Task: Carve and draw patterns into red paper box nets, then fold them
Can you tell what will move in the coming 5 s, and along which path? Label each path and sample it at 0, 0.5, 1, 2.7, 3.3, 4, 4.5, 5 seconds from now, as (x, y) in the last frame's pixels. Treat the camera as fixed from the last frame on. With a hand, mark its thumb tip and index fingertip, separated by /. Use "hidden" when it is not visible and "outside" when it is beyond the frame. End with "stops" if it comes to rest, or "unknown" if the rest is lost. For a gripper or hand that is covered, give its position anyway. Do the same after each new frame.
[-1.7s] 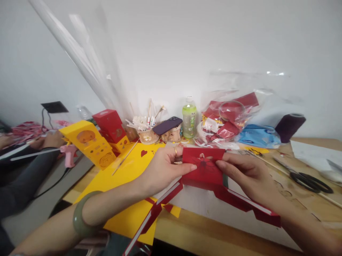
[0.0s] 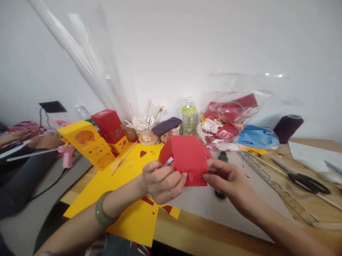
red paper box net: (187, 155) (185, 157) (193, 159) (172, 189) (172, 194) (176, 195) (167, 193) (170, 192)
dark green utility knife: (222, 178) (222, 178) (222, 178) (207, 170) (227, 154) (233, 153) (226, 171) (233, 159)
left hand: (182, 176)/(184, 178) (180, 178)/(186, 180) (179, 159)/(191, 159) (179, 179)/(184, 171) (183, 179)/(192, 171) (185, 184)/(189, 180) (182, 190)/(184, 195) (183, 194)/(184, 183)
right hand: (200, 175)/(197, 175) (197, 174)/(202, 179) (206, 162)/(205, 172) (218, 164)/(213, 161) (213, 167)/(216, 165) (214, 165)/(211, 164) (204, 169)/(199, 161) (206, 162)/(205, 160)

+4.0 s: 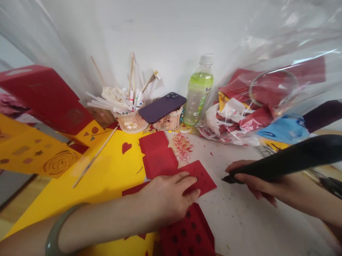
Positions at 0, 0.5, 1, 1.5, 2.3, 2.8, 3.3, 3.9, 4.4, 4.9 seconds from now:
red paper box net: (179, 217) (167, 221) (171, 215) (176, 220) (179, 199) (178, 197) (178, 199) (184, 202) (184, 199) (182, 200)
dark green utility knife: (283, 163) (266, 191) (296, 182) (279, 189) (259, 198) (257, 199) (250, 204) (258, 189) (258, 189) (257, 192)
left hand: (191, 198)/(196, 190) (190, 214)/(193, 224) (190, 218)/(191, 199) (195, 215)/(197, 189) (202, 205)/(200, 184) (202, 204)/(200, 185) (201, 204)/(203, 181) (192, 178)/(198, 168) (192, 173)/(200, 165) (193, 172)/(200, 166)
right hand: (238, 173)/(227, 166) (220, 177)/(209, 161) (229, 171)/(224, 164) (221, 175)/(221, 170) (215, 179)/(215, 179) (214, 183)/(214, 182) (214, 185)/(212, 183) (212, 173)/(208, 172) (212, 171)/(210, 171) (213, 173)/(211, 172)

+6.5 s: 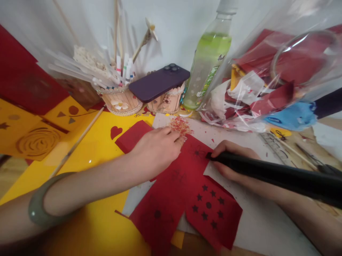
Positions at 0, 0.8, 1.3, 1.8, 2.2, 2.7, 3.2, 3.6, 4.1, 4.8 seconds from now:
red paper box net: (179, 181) (219, 196) (217, 188) (217, 189) (218, 190) (241, 189) (236, 187) (236, 187) (235, 188) (247, 193)
dark green utility knife: (275, 175) (283, 142) (290, 155) (287, 156) (290, 158) (270, 148) (278, 163) (285, 178) (289, 175) (310, 195)
left hand: (177, 147)/(180, 144) (196, 170)/(195, 163) (192, 166)/(198, 154) (191, 167)/(197, 154) (191, 167)/(197, 154) (194, 181)/(203, 168) (187, 166)/(194, 160) (185, 163)/(193, 160) (184, 166)/(192, 160) (193, 179)/(203, 175)
right hand: (215, 162)/(214, 159) (210, 151)/(208, 148) (211, 150)/(210, 150) (212, 151)/(212, 150) (213, 152)/(212, 151) (206, 156)/(205, 157) (205, 155)/(203, 155) (207, 159)/(206, 157) (206, 158)/(206, 157) (215, 173)/(212, 169)

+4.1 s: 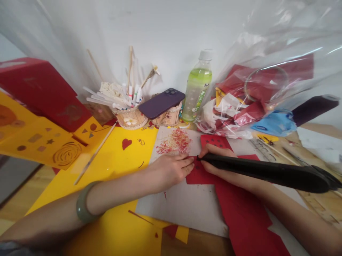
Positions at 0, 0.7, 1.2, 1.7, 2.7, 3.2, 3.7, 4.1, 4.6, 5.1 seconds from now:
red paper box net: (230, 188) (237, 189) (236, 188) (234, 186) (231, 185) stops
dark green utility knife: (265, 171) (280, 185) (284, 195) (277, 218) (266, 205) (265, 209) (261, 209) (260, 204) (259, 205) (259, 207)
left hand: (186, 171)/(192, 165) (193, 180)/(202, 177) (191, 178)/(201, 173) stops
right hand: (203, 162)/(202, 161) (211, 174)/(209, 171) (212, 175)/(209, 173) (214, 179)/(210, 180) (213, 177)/(210, 177) (212, 178)/(210, 179) (212, 178)/(210, 178) (212, 178)/(210, 175) (211, 178)/(209, 176) (213, 179)/(211, 179)

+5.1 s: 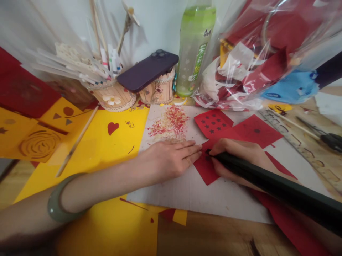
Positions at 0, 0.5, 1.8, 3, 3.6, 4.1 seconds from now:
red paper box net: (234, 165) (234, 164) (235, 164) (233, 147) (230, 149) (227, 149)
dark green utility knife: (275, 187) (272, 181) (281, 177) (296, 202) (283, 219) (276, 215)
left hand: (189, 158)/(200, 152) (189, 159)/(200, 152) (187, 159)/(200, 153) (196, 190)/(202, 178) (195, 188)/(201, 177) (193, 185)/(200, 176)
right hand: (215, 158)/(213, 158) (213, 157)/(210, 156) (219, 157)/(216, 156) (213, 172)/(211, 171) (212, 175)/(210, 177) (213, 177)/(212, 177)

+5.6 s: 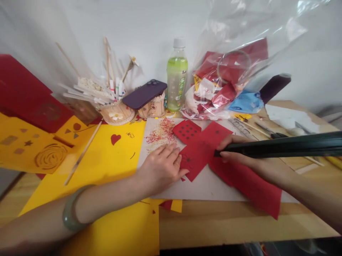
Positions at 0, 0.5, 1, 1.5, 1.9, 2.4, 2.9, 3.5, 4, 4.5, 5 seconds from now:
red paper box net: (216, 155) (199, 193) (192, 185) (193, 185) (192, 184) (192, 186) (192, 187) (194, 188) (199, 179) (211, 143) (205, 151)
dark green utility knife: (279, 147) (276, 165) (250, 145) (242, 140) (241, 150) (240, 154) (240, 160) (255, 152) (290, 140) (307, 126) (227, 134)
left hand: (189, 168)/(181, 155) (183, 162)/(184, 147) (182, 159)/(186, 155) (181, 159)/(186, 154) (181, 159)/(187, 154) (180, 159)/(187, 155) (180, 160)/(187, 154) (182, 156)/(189, 154) (181, 155)/(186, 148) (180, 142)/(179, 141) (174, 148)/(178, 150)
right hand: (221, 153)/(222, 154) (209, 167)/(206, 161) (194, 150)/(193, 151) (195, 145)/(197, 146) (194, 150)/(195, 152) (194, 152)/(195, 154) (195, 155)/(197, 155) (195, 152)/(200, 153) (219, 128)/(223, 129) (219, 132)/(221, 125) (184, 145)/(184, 143)

